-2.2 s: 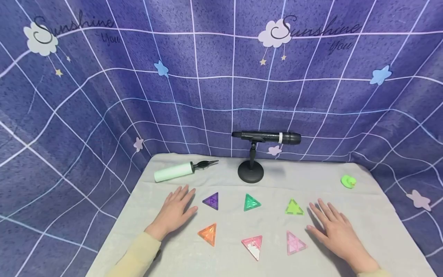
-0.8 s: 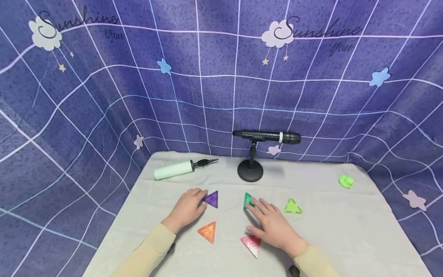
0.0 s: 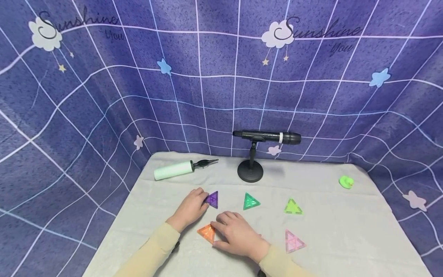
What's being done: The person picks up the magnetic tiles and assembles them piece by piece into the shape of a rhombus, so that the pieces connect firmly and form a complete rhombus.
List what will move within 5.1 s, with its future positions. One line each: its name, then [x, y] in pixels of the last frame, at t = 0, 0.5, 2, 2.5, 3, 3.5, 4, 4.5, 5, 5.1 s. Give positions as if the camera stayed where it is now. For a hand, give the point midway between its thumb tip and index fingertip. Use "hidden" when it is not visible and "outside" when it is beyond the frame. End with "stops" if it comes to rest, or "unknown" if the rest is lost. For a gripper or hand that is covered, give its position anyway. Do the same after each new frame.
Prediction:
orange triangular magnetic tile: [208, 232] [207, 233] [209, 225] [209, 219] [211, 215] [212, 211] stops
left hand: [204, 199] [204, 199] [202, 202] [200, 204] [199, 206] [199, 208] [199, 209] [199, 212] stops
right hand: [208, 233] [205, 235] [208, 228] [209, 220] [210, 217] [211, 212] stops

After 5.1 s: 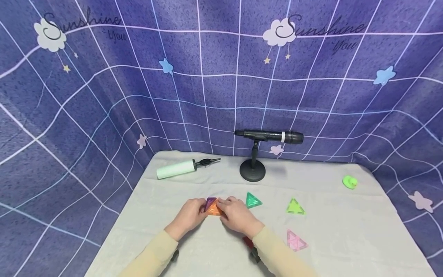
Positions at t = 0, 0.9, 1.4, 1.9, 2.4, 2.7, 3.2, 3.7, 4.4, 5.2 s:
teal green triangular magnetic tile: [252, 201] [251, 201] [251, 201] [251, 201] [252, 201] [253, 204] [253, 205] [253, 205] [248, 202] [232, 203]
right hand: [214, 210] [247, 199] [252, 202] [252, 202] [254, 203] [255, 204] [254, 207] [256, 210] [249, 211] [233, 212]

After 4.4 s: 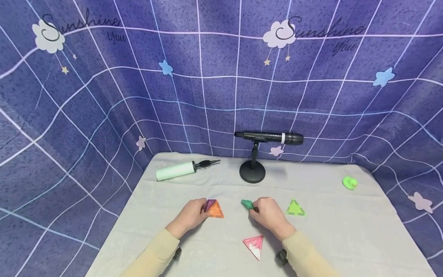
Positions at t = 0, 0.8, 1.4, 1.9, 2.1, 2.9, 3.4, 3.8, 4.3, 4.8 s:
teal green triangular magnetic tile: [248, 204] [232, 205] [225, 204] [222, 205] stops
right hand: [249, 212] [234, 213] [226, 213] [222, 213] [222, 214] [219, 216] stops

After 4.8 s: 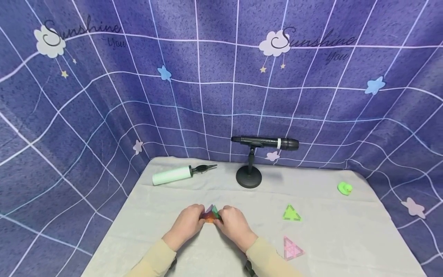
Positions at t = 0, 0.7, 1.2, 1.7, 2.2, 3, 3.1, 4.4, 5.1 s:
red-pink triangular magnetic tile: [246, 250] [246, 250] [246, 250] [246, 250] [252, 250] [250, 251] [250, 250] [248, 241] [246, 224]
lime green triangular magnetic tile: [291, 213] [291, 213] [291, 213] [291, 213] [291, 214] [291, 216] [291, 216] [284, 218] [268, 221]
left hand: [199, 219] [199, 217] [212, 229] [231, 241] [240, 248] [239, 248] [240, 248] [235, 243] [234, 232]
right hand: [213, 220] [219, 215] [244, 207] [271, 206] [280, 210] [281, 213] [282, 212] [274, 217] [258, 220]

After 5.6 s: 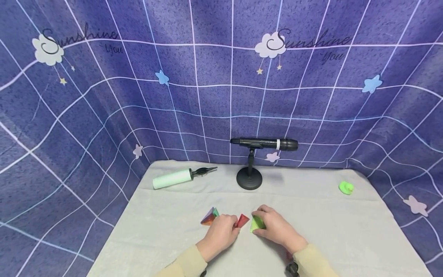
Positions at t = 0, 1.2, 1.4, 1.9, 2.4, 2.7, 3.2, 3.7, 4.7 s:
lime green triangular magnetic tile: [257, 223] [248, 224] stops
right hand: [248, 222] [239, 223] [239, 223] [238, 223] [239, 223] [240, 222] [257, 224] [278, 237] [291, 253]

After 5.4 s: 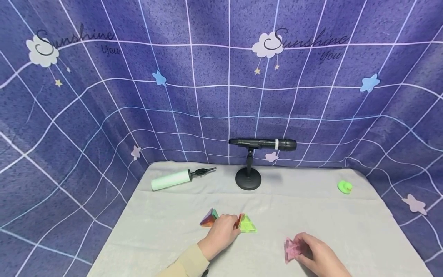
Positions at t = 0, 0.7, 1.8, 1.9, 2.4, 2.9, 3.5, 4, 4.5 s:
light pink triangular magnetic tile: [292, 249] [288, 245] [272, 227] [270, 227] [264, 223] [255, 219] [252, 220] stops
right hand: [289, 250] [287, 245] [272, 234] [271, 234] [263, 230] [254, 226] [251, 226] stops

